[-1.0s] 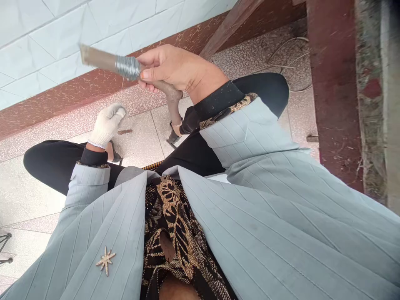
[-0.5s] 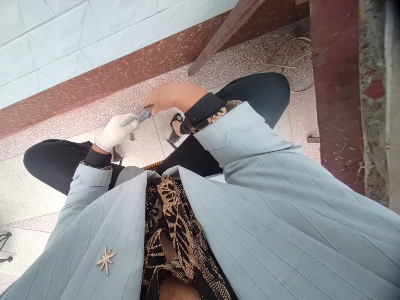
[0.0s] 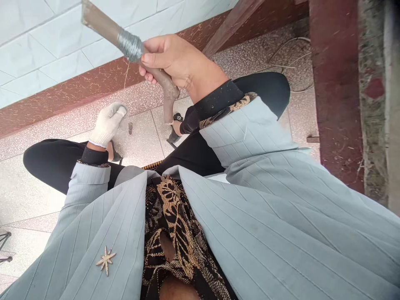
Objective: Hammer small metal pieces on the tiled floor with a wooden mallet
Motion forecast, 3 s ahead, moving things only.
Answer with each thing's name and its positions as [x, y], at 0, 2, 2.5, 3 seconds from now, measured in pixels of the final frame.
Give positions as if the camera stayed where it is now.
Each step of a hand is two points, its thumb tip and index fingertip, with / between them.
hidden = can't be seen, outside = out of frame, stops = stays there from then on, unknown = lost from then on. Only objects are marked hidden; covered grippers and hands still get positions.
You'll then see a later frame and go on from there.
curved wooden stick wrapped with wire: [145, 62] [146, 103] [150, 78] [143, 91]
straight brown wooden stick: [131, 127] [127, 136] [125, 131] [124, 127]
coil of thin metal wire: [121, 111] hidden [134, 119] hidden
left hand: [124, 109]/[125, 117] [128, 112]/[128, 119] [137, 121]/[138, 126] [116, 103]/[120, 112]
right hand: [140, 67]/[132, 68] [145, 111]/[130, 113] [147, 85]/[143, 81] [138, 102]/[127, 99]

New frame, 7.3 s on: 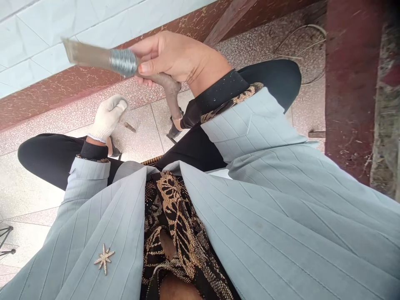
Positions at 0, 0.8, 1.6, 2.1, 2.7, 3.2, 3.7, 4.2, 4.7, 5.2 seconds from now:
curved wooden stick wrapped with wire: [141, 69] [148, 93] [151, 101] [148, 91] [153, 111] [140, 62] [154, 111] [149, 101] [148, 91] [147, 90]
coil of thin metal wire: [121, 105] hidden [128, 112] [130, 114] [132, 116] [128, 109] [133, 117] [122, 108] [131, 112] [123, 115]
left hand: [128, 101]/[127, 112] [123, 101]/[123, 110] [129, 114]/[130, 118] [129, 101]/[125, 111] [133, 118]/[133, 123] [133, 103]/[135, 112] [134, 119]/[134, 124] [127, 107]/[127, 113] [134, 114]/[133, 120] [127, 101]/[124, 113]
right hand: [132, 76]/[120, 74] [144, 97]/[133, 95] [154, 106]/[147, 104] [146, 99]/[131, 102] [157, 114]/[145, 113] [129, 62]/[116, 60] [156, 114]/[146, 112] [151, 108]/[133, 110] [148, 99]/[140, 98] [145, 100]/[126, 103]

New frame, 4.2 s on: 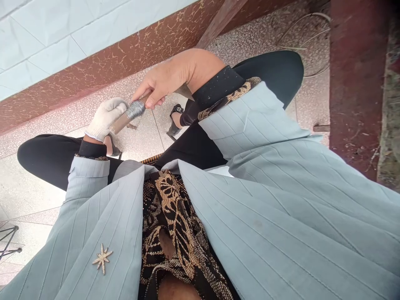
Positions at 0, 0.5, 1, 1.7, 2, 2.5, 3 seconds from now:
curved wooden stick wrapped with wire: [148, 98] [147, 88] [145, 88] [151, 106] [150, 104] [145, 83] [141, 84]
coil of thin metal wire: [121, 107] [130, 111] [121, 114] [124, 111] [124, 111] [128, 110] [121, 105]
left hand: [126, 105]/[126, 112] [133, 113]/[132, 119] [126, 99]/[123, 111] [127, 110]/[127, 115] [128, 106]/[127, 114] [133, 111]/[132, 119] [124, 96]/[124, 109]
right hand: [150, 106]/[132, 109] [147, 97]/[138, 96] [144, 98]/[125, 101] [154, 113]/[139, 112] [153, 110]/[137, 113] [146, 94]/[135, 91] [139, 90]/[124, 95]

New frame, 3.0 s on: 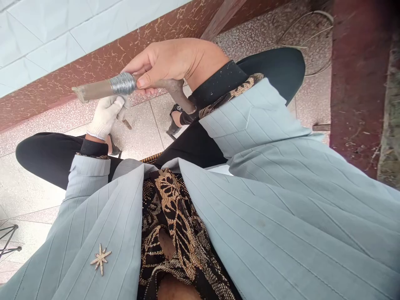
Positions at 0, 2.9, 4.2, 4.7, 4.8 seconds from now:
curved wooden stick wrapped with wire: [141, 82] [146, 84] [150, 107] [144, 82] [148, 89]
straight brown wooden stick: [127, 124] hidden [144, 126] [140, 124] [139, 124]
left hand: [123, 94]/[124, 107] [132, 101]/[133, 109] [133, 103]/[132, 114] unknown
right hand: [139, 88]/[123, 93] [147, 92]/[130, 96] [153, 112]/[140, 116] [142, 92]/[129, 96] [145, 102]/[127, 101]

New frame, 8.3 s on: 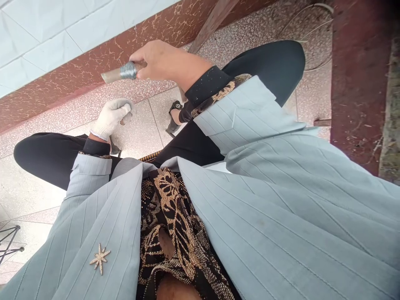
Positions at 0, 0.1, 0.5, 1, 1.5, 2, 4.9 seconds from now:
curved wooden stick wrapped with wire: [143, 68] [147, 86] [146, 96] [138, 88] [145, 67] [141, 81] [101, 108]
straight brown wooden stick: [123, 122] [130, 126] [124, 125] [130, 109] [128, 119] hidden hidden
coil of thin metal wire: [127, 107] [122, 104] [123, 105] [125, 105] [127, 105] hidden [104, 95]
left hand: [133, 106]/[131, 112] [132, 102]/[129, 111] [127, 100]/[124, 106] [122, 92]/[117, 101] [133, 99]/[130, 109] unknown
right hand: [140, 79]/[131, 76] [148, 94]/[140, 90] [147, 101]/[129, 102] [138, 95]/[118, 100] [142, 78]/[135, 75] [135, 96]/[119, 93] unknown

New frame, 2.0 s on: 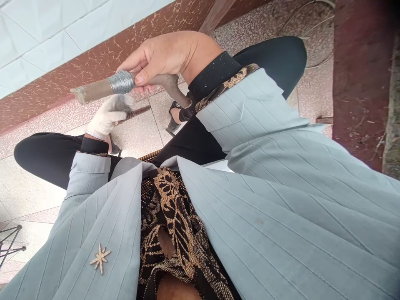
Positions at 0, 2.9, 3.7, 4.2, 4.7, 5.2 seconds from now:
curved wooden stick wrapped with wire: [140, 79] [100, 107] [121, 119] [120, 127] [119, 139] [120, 119]
straight brown wooden stick: hidden hidden [149, 93] [144, 101] [137, 97] [130, 93]
coil of thin metal wire: hidden [103, 94] hidden hidden [109, 87] [111, 83]

